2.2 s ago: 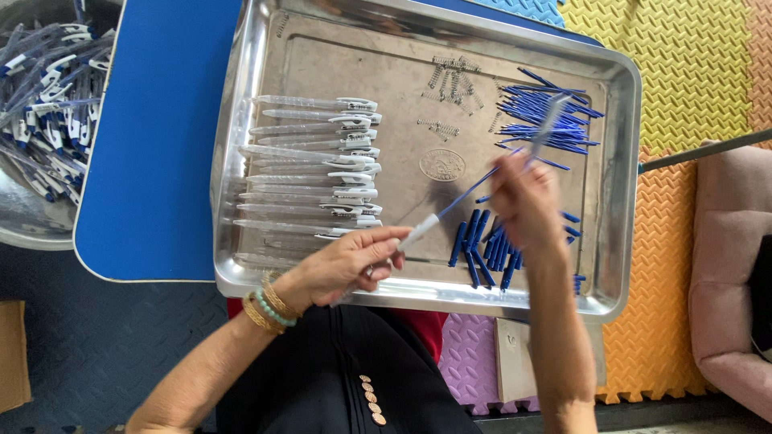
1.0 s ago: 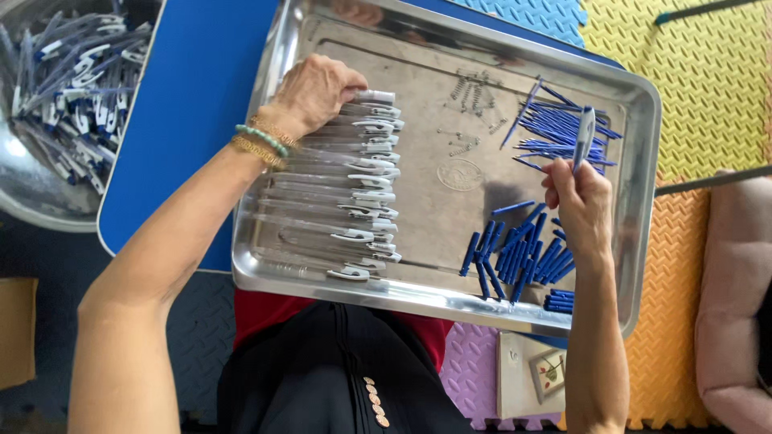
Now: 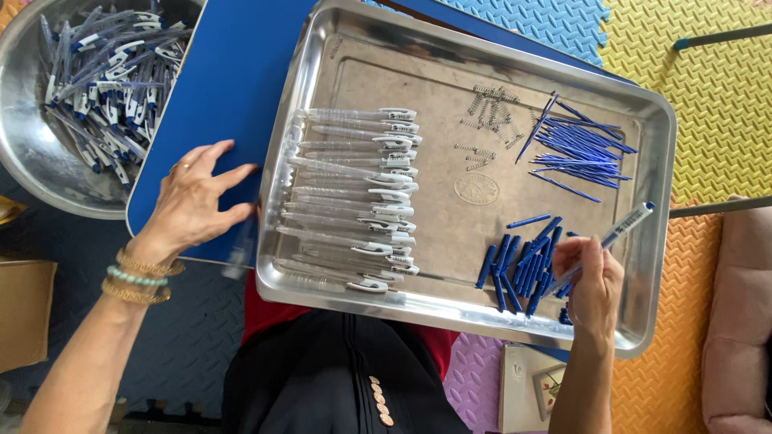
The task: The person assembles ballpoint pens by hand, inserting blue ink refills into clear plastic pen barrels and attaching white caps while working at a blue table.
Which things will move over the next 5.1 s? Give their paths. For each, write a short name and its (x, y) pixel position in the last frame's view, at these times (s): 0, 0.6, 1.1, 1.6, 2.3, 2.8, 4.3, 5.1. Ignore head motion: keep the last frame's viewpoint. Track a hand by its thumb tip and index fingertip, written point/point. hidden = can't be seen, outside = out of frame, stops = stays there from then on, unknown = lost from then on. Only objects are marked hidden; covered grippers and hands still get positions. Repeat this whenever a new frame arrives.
clear pen with white clip: (601, 247) (530, 281) (454, 227) (491, 218) (530, 265) (521, 267) (618, 187) (526, 183)
clear pen with white clip: (242, 239) (196, 178) (372, 244) (428, 271) (415, 256) (416, 257) (423, 267) (413, 177)
left hand: (250, 206)/(251, 170) (186, 170)/(182, 137) (374, 256)/(357, 251) (404, 329)/(434, 264) (422, 253)/(439, 243) (424, 255)/(442, 234) (431, 270)/(449, 246) (480, 199)/(478, 188)
right hand: (596, 236)/(560, 246) (540, 259)/(511, 281) (456, 213)/(428, 198) (461, 226)/(453, 232) (459, 249)/(465, 244) (451, 248)/(457, 242) (570, 185)/(547, 191) (500, 179)/(474, 178)

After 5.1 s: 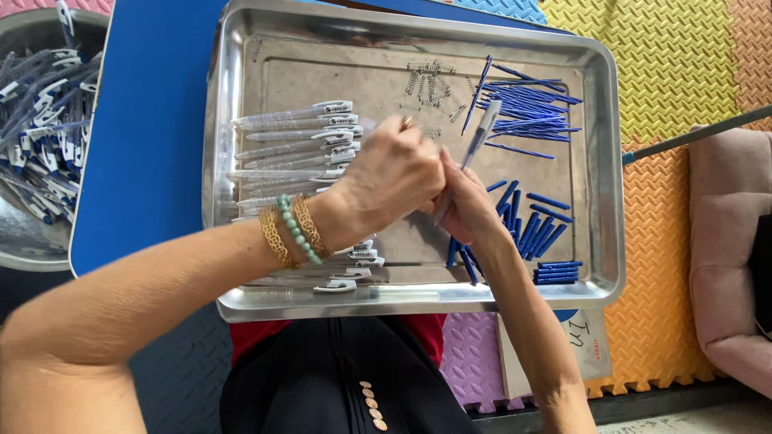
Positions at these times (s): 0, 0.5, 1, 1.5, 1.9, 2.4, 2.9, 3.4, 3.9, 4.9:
clear pen with white clip: (470, 154) (540, 135) (579, 130) (580, 137) (535, 161) (496, 154) (639, 167) (664, 189) (651, 190) (373, 186)
clear pen with white clip: (351, 171) (333, 114) (368, 90) (373, 71) (303, 144) hidden hidden hidden hidden hidden
clear pen with white clip: hidden hidden hidden hidden hidden hidden hidden (210, 113) (160, 131) (288, 236)
steel tray: (416, 157) (416, 157) (416, 157) (416, 157) (416, 157) (416, 157) (414, 161) (464, 164) (452, 163) (410, 154)
blue ink refill: hidden (468, 143) (517, 146) (509, 170) (509, 170) (486, 157) (465, 160) stops
left hand: (426, 179)/(419, 169) (364, 137)/(352, 123) (380, 118)/(380, 121) (384, 113)/(381, 113) (297, 151)/(312, 144) (461, 153)/(435, 162) (208, 47)/(225, 33) (229, 159)/(216, 128) (174, 144)/(181, 125) (314, 237)/(305, 231)
right hand: (445, 155)/(419, 159) (496, 150)/(488, 158) (553, 140)/(549, 146) (557, 148)/(550, 147) (523, 178)/(526, 167) (497, 161)/(500, 153) (633, 173)/(644, 178) (650, 202)/(660, 204) (637, 202)/(646, 203) (370, 196)/(334, 189)

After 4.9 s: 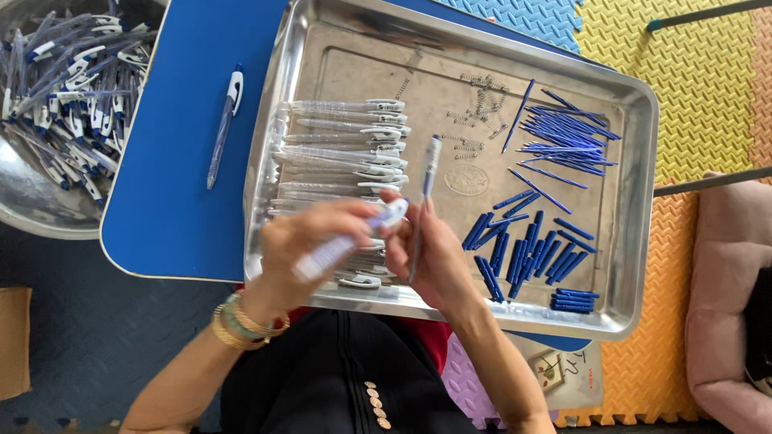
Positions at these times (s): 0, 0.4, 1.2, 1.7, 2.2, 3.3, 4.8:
clear pen with white clip: (425, 199) (451, 180) (522, 249) (517, 252) (458, 315) (573, 125) (555, 165)
clear pen with white clip: (350, 241) (408, 233) (416, 238) (414, 240) (416, 240) (404, 267) (421, 117)
left hand: (373, 245)/(368, 238) (413, 259)/(415, 203) (422, 239)/(438, 217) (419, 243)/(433, 216) (426, 241)/(433, 211) (416, 262)/(430, 233) (437, 143)/(455, 138)
right hand: (422, 209)/(383, 196) (431, 207)/(414, 207) (457, 230)/(453, 223) (436, 234)/(444, 224) (421, 249)/(416, 253) (553, 136)/(539, 153) (512, 177)/(505, 187)

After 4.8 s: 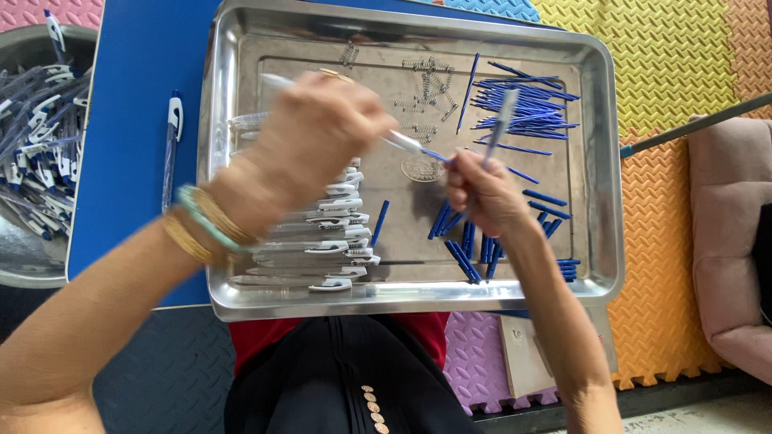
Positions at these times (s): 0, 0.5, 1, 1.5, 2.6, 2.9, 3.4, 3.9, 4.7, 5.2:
clear pen with white clip: (496, 139) (572, 135) (571, 148) (595, 128) (539, 45) (586, 104) (605, 183) (451, 218) (436, 274) (450, 189)
clear pen with white clip: (344, 115) (330, 99) (304, 137) hidden hidden hidden hidden hidden hidden hidden
clear pen with white clip: (170, 151) (170, 151) (170, 151) (170, 151) (170, 151) (170, 151) (155, 153) (314, 221) (352, 231) (355, 263)
blue ink refill: (440, 157) (503, 144) (504, 157) (518, 147) (514, 147) hidden hidden hidden hidden hidden
short blue plastic tube: (379, 223) (379, 223) (379, 223) (379, 223) (432, 206) (446, 202) hidden hidden hidden hidden
left hand: (365, 138)/(382, 129) (336, 107)/(352, 94) (308, 143)/(320, 133) (424, 138)/(412, 146) (396, 199)/(408, 205) (471, 225)/(480, 229) (146, 142)/(148, 136) (321, 222)/(343, 188) (359, 229)/(368, 193) (365, 258)/(384, 226)
right hand: (456, 158)/(451, 169) (532, 144)/(526, 161) (538, 152)/(530, 170) (560, 133)/(554, 157) (522, 76)/(536, 39) (562, 106)/(590, 93) (557, 149)/(530, 175) (368, 210)/(380, 202) (365, 226)/(370, 227) (399, 201)/(388, 197)

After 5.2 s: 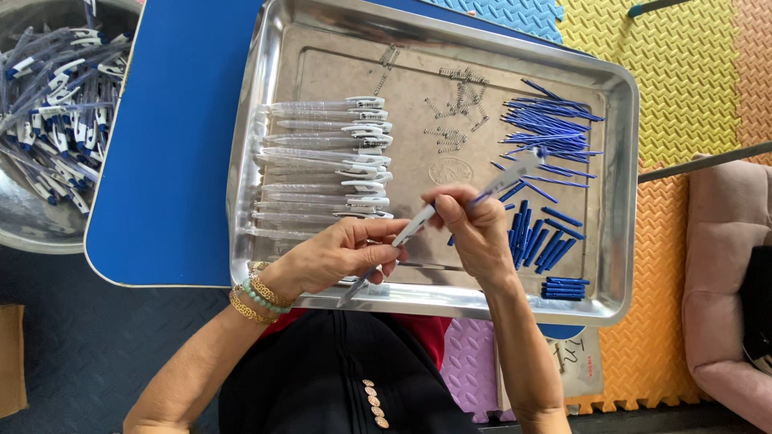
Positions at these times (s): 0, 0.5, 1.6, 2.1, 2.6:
clear pen with white clip: (489, 193) (579, 127) (608, 138) (612, 146) (605, 145)
clear pen with white clip: (386, 254) (383, 237) (407, 171) (389, 109) (318, 156)
blue ink refill: hidden (468, 182) (480, 177) (487, 178) (474, 183)
blue pen plunger: hidden (505, 161) (545, 155) (550, 161) (538, 165)
left hand: (396, 251)/(415, 222) (400, 232)/(417, 207) (440, 177)/(438, 184) (407, 130)/(410, 115) (357, 168)/(366, 140)
right hand: (436, 199)/(424, 194) (544, 139)/(527, 146) (583, 139)/(565, 144) (587, 143)/(571, 152) (577, 147)/(560, 153)

